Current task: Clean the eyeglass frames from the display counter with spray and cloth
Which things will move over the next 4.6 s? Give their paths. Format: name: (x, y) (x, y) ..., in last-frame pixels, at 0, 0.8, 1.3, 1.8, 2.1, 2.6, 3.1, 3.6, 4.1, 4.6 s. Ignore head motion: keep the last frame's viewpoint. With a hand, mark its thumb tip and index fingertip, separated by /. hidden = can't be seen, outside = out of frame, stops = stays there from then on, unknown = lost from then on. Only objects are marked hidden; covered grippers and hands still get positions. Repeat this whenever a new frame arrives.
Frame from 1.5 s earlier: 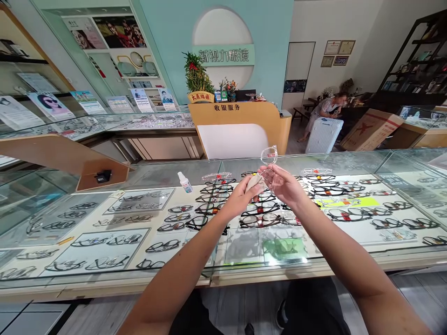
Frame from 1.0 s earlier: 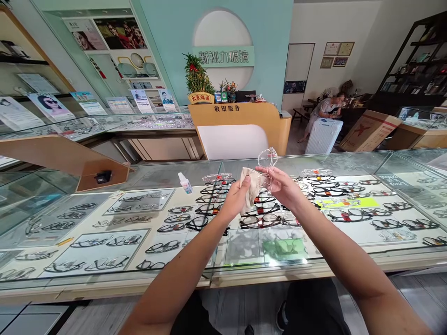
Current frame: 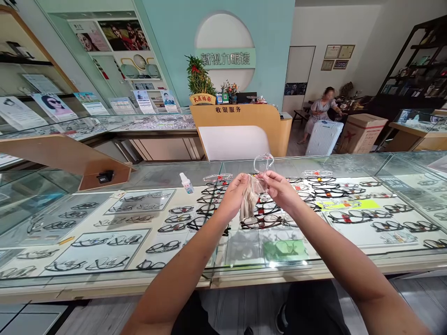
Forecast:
beige cleaning cloth: (250, 195) (257, 190) (255, 189) (256, 195) (257, 197) (257, 193) (258, 190) (258, 196) (255, 194) (259, 198)
left hand: (248, 175)/(250, 181) (258, 182)/(248, 178) (251, 180)/(250, 183) (264, 187)/(256, 183) (265, 191)/(261, 190) (267, 190)/(265, 189) (271, 192)/(266, 185) (259, 180)/(264, 185) (263, 184)/(262, 183) (264, 187)/(264, 189)

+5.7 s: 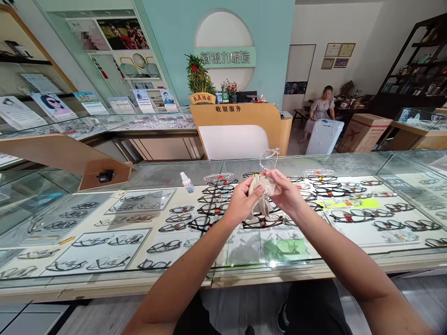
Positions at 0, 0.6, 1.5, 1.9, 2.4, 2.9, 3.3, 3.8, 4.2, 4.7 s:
clear-framed eyeglasses: (267, 167) (266, 169) (255, 179) (255, 179) (260, 182) (257, 182) (260, 184) (266, 189) (256, 187) (258, 188)
beige cleaning cloth: (261, 194) (257, 196) (244, 189) (246, 189) (250, 185) (248, 193) (253, 192) (255, 190) (248, 194) (249, 194)
left hand: (268, 186)/(266, 182) (257, 176)/(262, 183) (239, 167)/(244, 175) (248, 173)/(249, 173) (254, 181)/(252, 174) (251, 174)/(254, 179) (261, 185)/(256, 178) (255, 185)/(258, 178) (247, 172)/(252, 182) (253, 176)/(253, 179)
right hand: (271, 173)/(270, 176) (268, 176)/(267, 178) (259, 187)/(260, 193) (258, 187)/(260, 191) (261, 184)/(262, 190) (257, 189)/(259, 196) (260, 186)/(261, 193) (263, 185)/(264, 192) (256, 190)/(256, 197) (257, 190)/(256, 195)

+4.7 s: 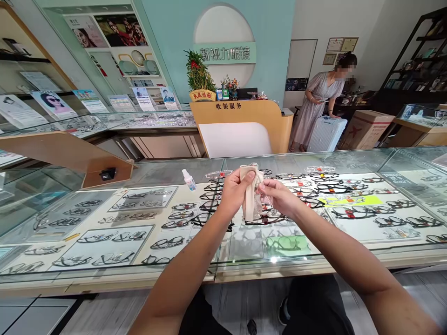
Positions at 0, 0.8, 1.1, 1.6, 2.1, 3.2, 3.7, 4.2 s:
clear-framed eyeglasses: (260, 184) (260, 167) (257, 165) (254, 168) (261, 169) (277, 141) (275, 133) (250, 105)
beige cleaning cloth: (251, 190) (246, 179) (249, 178) (242, 174) (257, 175) (246, 121) (232, 119) (194, 117)
left hand: (255, 172)/(255, 176) (235, 162)/(246, 155) (241, 166)/(250, 155) (229, 161)/(238, 150) (252, 173)/(259, 161) (278, 150)/(261, 101) (268, 147)/(249, 101) (246, 129)/(219, 96)
right hand: (259, 186)/(258, 191) (262, 179)/(265, 185) (254, 189)/(254, 190) (251, 195)/(252, 197) (257, 184)/(257, 187) (287, 127)/(287, 145) (316, 99)/(313, 109) (317, 103)/(308, 116)

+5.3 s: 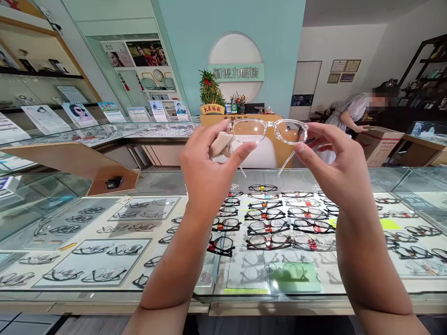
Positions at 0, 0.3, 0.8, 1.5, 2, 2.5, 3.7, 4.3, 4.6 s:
left hand: (253, 143)/(236, 124) (259, 145)/(237, 126) (259, 146)/(238, 126) (259, 148)/(239, 122) (255, 149)/(238, 123) (260, 148)/(238, 120) (259, 153)/(216, 114) (260, 150)/(216, 116) (261, 150)/(218, 118)
right hand: (296, 148)/(299, 129) (293, 149)/(294, 133) (289, 150)/(290, 138) (288, 153)/(288, 140) (290, 149)/(308, 126) (289, 151)/(308, 116) (286, 153)/(304, 115) (289, 153)/(302, 115) (290, 149)/(299, 117)

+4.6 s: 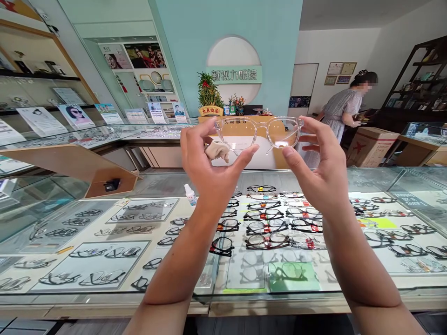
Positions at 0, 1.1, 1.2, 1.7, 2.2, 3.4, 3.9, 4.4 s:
clear-framed eyeglasses: (261, 130) (259, 129) hidden hidden (263, 137) (261, 138) (263, 133) (268, 147)
beige cleaning cloth: (217, 151) (220, 149) (220, 149) (222, 150) (224, 151) (226, 153) (246, 172) (255, 185)
left hand: (258, 151)/(217, 122) (253, 146)/(217, 117) (253, 147)/(214, 117) (255, 151)/(218, 117) (262, 154)/(223, 116) (260, 150)/(220, 122) (243, 129)/(251, 138) (261, 140)/(267, 160)
right hand: (285, 151)/(294, 120) (302, 143)/(299, 112) (303, 143)/(299, 113) (311, 133)/(299, 123) (311, 131)/(301, 126) (304, 132)/(297, 139) (289, 148)/(284, 136) (267, 167)/(264, 163)

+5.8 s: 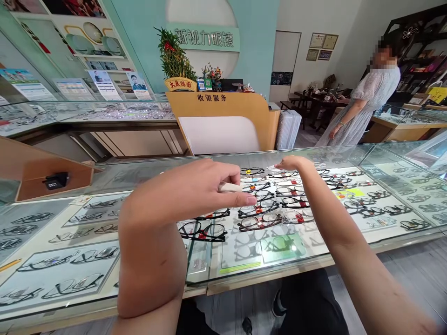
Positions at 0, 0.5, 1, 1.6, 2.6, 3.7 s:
beige cleaning cloth: (229, 187) (232, 189) (254, 199) hidden (238, 175) (244, 180)
left hand: (255, 201)/(228, 199) (257, 200)/(230, 199) (259, 215)/(248, 208) (261, 232)/(259, 224) (256, 172)/(250, 171) (263, 181)/(255, 175)
right hand: (274, 167)/(282, 167) (276, 155)/(284, 162) (334, 117)/(368, 171) (347, 186)/(376, 218) (260, 175)/(260, 178) (265, 170)/(279, 143)

